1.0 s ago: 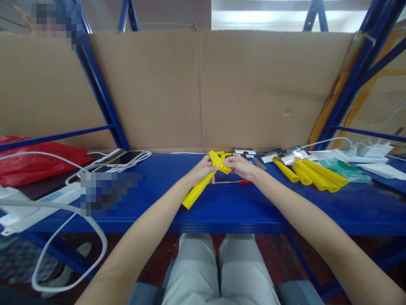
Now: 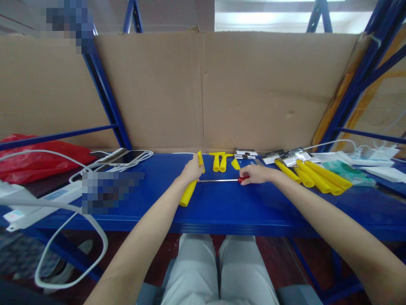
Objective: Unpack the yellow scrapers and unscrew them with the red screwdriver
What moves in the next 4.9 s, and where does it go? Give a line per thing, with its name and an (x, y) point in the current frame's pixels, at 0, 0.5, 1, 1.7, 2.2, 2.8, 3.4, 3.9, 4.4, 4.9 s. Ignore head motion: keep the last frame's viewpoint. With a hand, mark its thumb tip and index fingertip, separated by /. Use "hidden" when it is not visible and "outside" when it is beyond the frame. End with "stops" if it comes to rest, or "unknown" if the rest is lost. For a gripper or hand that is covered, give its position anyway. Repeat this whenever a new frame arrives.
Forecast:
red screwdriver: (230, 180) (239, 160) (237, 162) (237, 163) (237, 163) (237, 166) stops
right hand: (242, 185)/(245, 182) (250, 163)/(253, 163) (248, 166)/(251, 166) (248, 166)/(251, 167) (249, 166)/(250, 167) (251, 170)/(252, 171) (251, 167)/(251, 164) (251, 168)/(252, 167) (249, 170)/(250, 169) (250, 172)/(249, 169)

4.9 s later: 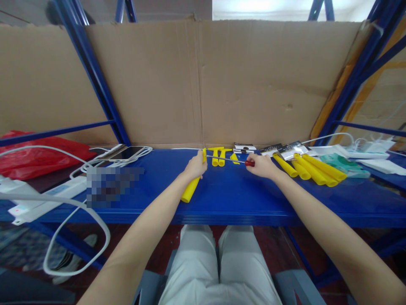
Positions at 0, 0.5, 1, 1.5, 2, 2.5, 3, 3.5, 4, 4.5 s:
red screwdriver: (236, 161) (239, 164) (233, 175) (233, 169) stops
small yellow clamp plate: (205, 157) (205, 157) (204, 157) (204, 157) (204, 157) (207, 156) (201, 153) (202, 152) (204, 153) (213, 155)
left hand: (206, 162)/(205, 158) (206, 162)/(205, 159) (206, 163)/(204, 158) (206, 162)/(205, 158) (206, 161)/(205, 159) (208, 162)/(207, 159) (202, 155)/(200, 151) (204, 154)/(203, 152) (206, 153)/(205, 151) (215, 158)/(215, 155)
right hand: (248, 165)/(247, 163) (253, 168)/(252, 169) (241, 174)/(240, 172) (207, 155)/(206, 156) (206, 156)/(207, 156) (207, 157)/(209, 158) (249, 152)/(249, 156) (253, 159)/(252, 162) (247, 153)/(246, 155) (215, 163)/(216, 163)

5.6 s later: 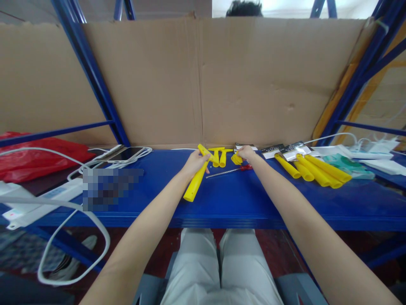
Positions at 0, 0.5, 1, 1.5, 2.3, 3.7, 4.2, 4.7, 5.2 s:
left hand: (210, 154)/(209, 154) (210, 155)/(209, 154) (210, 155)/(209, 154) (209, 155)/(208, 154) (198, 150)/(196, 149) (209, 150)/(202, 147) (210, 151)/(202, 148) (211, 155)/(207, 149) (210, 161)/(207, 151)

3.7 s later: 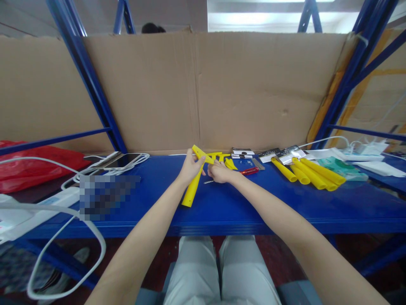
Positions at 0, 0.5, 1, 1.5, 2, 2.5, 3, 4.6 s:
yellow scraper: (193, 180) (194, 179) (194, 182) (197, 184) (198, 182) (210, 168) (206, 161) (208, 161)
left hand: (207, 156)/(199, 153) (207, 156)/(200, 153) (209, 160)/(204, 155) (207, 166)/(204, 157) (210, 168)/(208, 160) (212, 175)/(207, 167) (205, 158)/(209, 160) (209, 162)/(210, 158)
right hand: (213, 174)/(210, 178) (241, 158)/(239, 160) (243, 162)/(240, 163) (245, 161)/(239, 161) (205, 157)/(207, 161) (220, 150)/(220, 147) (218, 150)/(216, 150) (250, 158)/(246, 157)

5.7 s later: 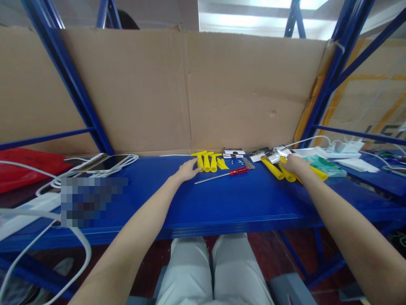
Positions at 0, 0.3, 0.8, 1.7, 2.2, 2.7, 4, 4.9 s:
yellow scraper: (296, 169) (290, 153) (227, 156) (218, 173) (211, 164) (204, 158) (187, 167) (187, 176)
black and white packaging card: (278, 154) (273, 140) (213, 146) (207, 150) (204, 154) (204, 154) hidden (231, 152)
left hand: (201, 168)/(200, 159) (198, 161)/(198, 153) (209, 162)/(210, 154) (210, 155)/(214, 153) (197, 144)/(206, 146) (183, 144)/(195, 145) (192, 156)/(186, 150) (203, 164)/(201, 163)
right hand: (282, 163)/(286, 161) (279, 151)/(282, 148) (221, 152)/(219, 148) (211, 159)/(213, 147) (217, 150)/(219, 156) (217, 149)/(222, 155) unknown

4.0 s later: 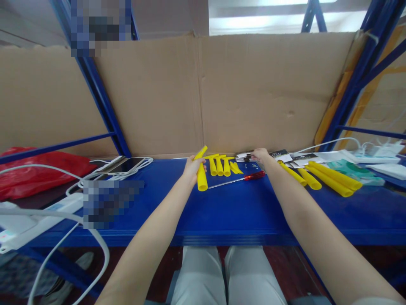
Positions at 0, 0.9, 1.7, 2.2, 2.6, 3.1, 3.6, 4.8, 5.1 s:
yellow scraper: (201, 171) (202, 181) (193, 182) (189, 182) stops
left hand: (205, 159)/(199, 153) (216, 167)/(214, 166) (211, 174)/(209, 173) (201, 177)/(201, 176) stops

